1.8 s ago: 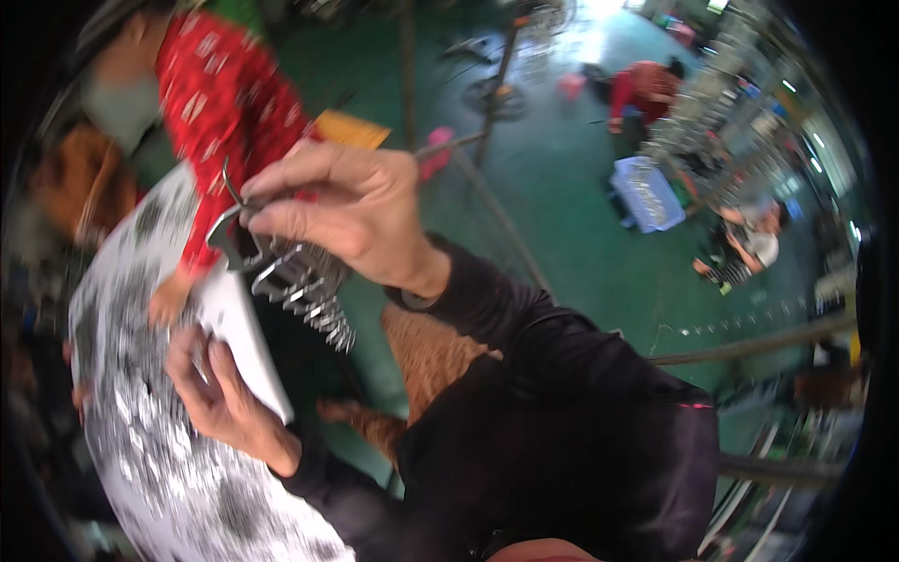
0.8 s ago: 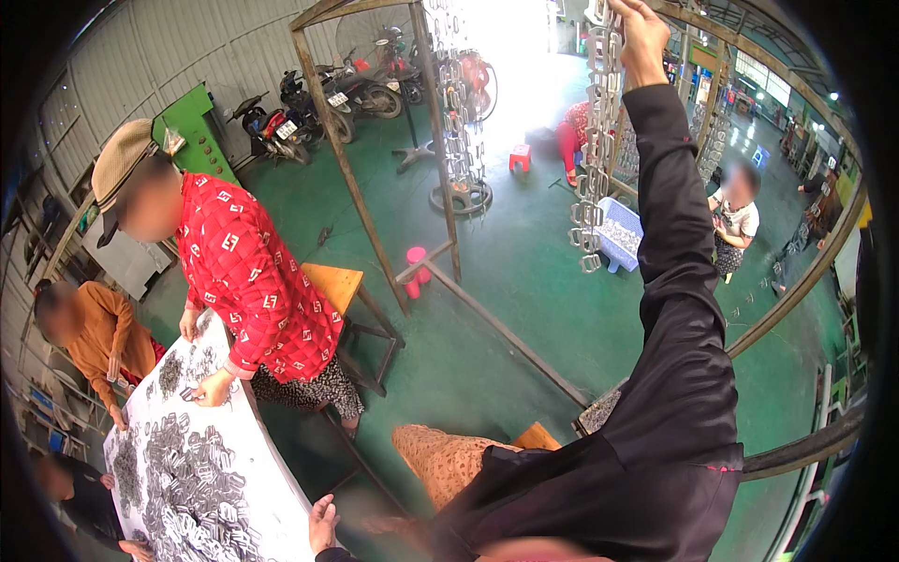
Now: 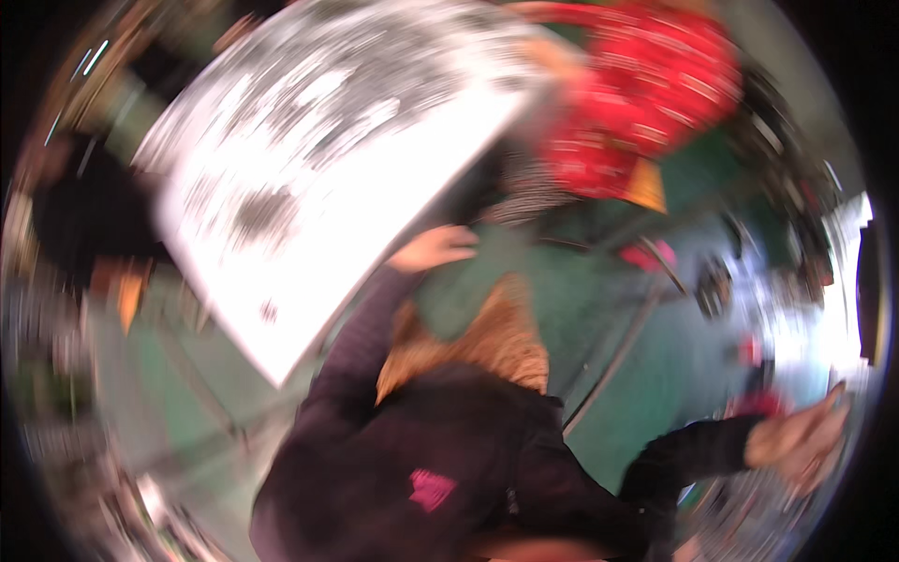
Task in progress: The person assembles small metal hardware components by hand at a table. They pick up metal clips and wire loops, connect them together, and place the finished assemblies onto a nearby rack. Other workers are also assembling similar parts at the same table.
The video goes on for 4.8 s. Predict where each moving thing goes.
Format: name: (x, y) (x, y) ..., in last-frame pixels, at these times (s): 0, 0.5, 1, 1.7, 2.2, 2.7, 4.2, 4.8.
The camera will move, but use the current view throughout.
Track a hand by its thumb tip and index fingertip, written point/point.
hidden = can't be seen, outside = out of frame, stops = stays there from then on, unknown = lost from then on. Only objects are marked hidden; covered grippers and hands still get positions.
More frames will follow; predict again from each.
flat silver metal buckle: hidden hidden hidden hidden hidden hidden (373, 125) (375, 224)
left hand: (468, 256)/(471, 242) (336, 300)/(336, 301) (301, 215)/(298, 210) (303, 221)/(299, 221) (302, 232)/(302, 228) (287, 223)/(280, 205) (337, 243)/(337, 243) (369, 220)/(361, 216)
right hand: (824, 353)/(827, 345) (625, 394)/(619, 428) (494, 195)/(498, 241) (593, 156)/(596, 187) (672, 218)/(667, 244) (677, 219)/(671, 243) (378, 148)/(377, 147) (381, 215)/(380, 199)

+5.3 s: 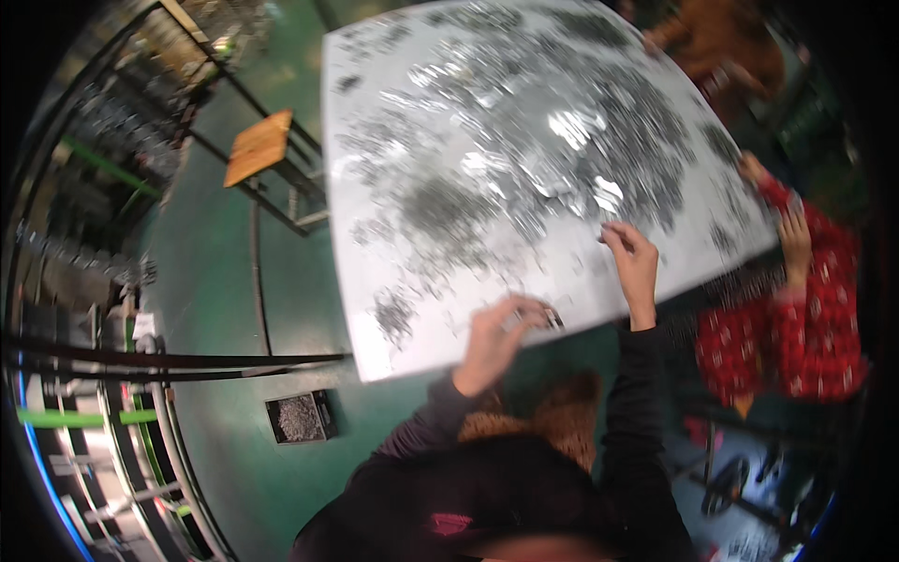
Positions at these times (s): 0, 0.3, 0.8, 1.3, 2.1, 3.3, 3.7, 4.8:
flat silver metal buckle: (549, 319) (545, 340) (549, 361) (567, 381) (583, 387) (593, 387) (588, 385) (584, 377)
flat silver metal buckle: hidden hidden (602, 233) (591, 346) (612, 377) (594, 384) (589, 380) (593, 371)
flat silver metal buckle: hidden hidden hidden hidden hidden (620, 248) (609, 218) (606, 367)
left hand: (530, 317)/(536, 309) (538, 342)/(543, 334) (543, 354)/(547, 344) (577, 375)/(578, 366) (426, 251)/(423, 247) (584, 379)/(586, 378) (584, 385)/(585, 379) (406, 253)/(402, 257)
right hand: (611, 237)/(605, 226) (587, 210)/(578, 204) (605, 241)/(606, 218) (599, 358)/(610, 339) (620, 388)/(630, 371) (636, 295)/(636, 271) (603, 223)/(617, 219) (611, 380)/(619, 363)

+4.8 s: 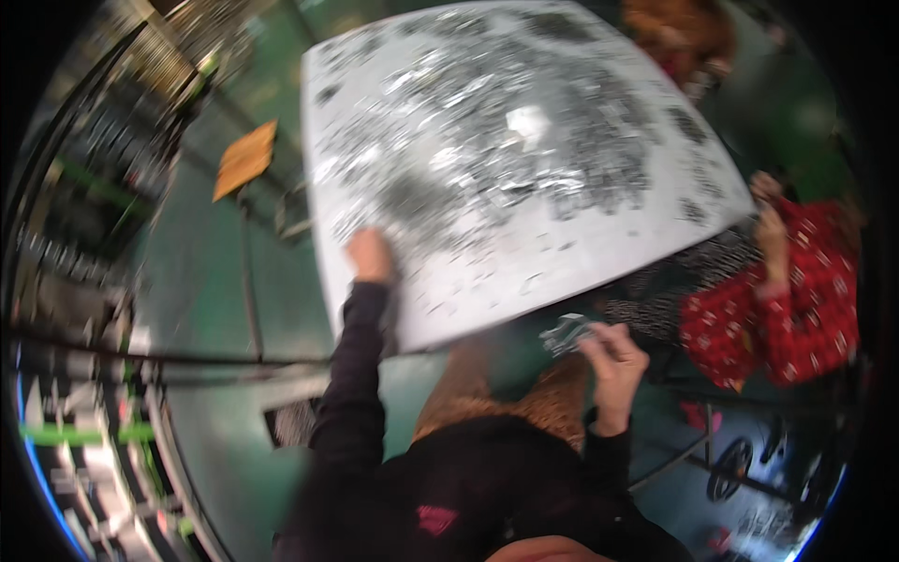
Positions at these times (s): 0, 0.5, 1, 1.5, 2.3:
flat silver metal buckle: (556, 341) (556, 350) (564, 368) (564, 361) (571, 369)
flat silver metal buckle: (565, 334) (562, 340) (569, 360) (567, 356) (573, 367)
flat silver metal buckle: (576, 327) (574, 332) (585, 350) (575, 350) (577, 365)
small curved wire hook: hidden hidden (586, 335) (574, 339) (574, 357)
left hand: (384, 244)/(381, 248) (482, 270)/(487, 263) (573, 344)/(576, 338) (558, 342)/(564, 339) (565, 363)/(567, 360)
right hand: (584, 343)/(591, 325) (579, 348)/(587, 330) (578, 351)/(587, 334) (685, 340)/(665, 301) (696, 326)/(674, 286)

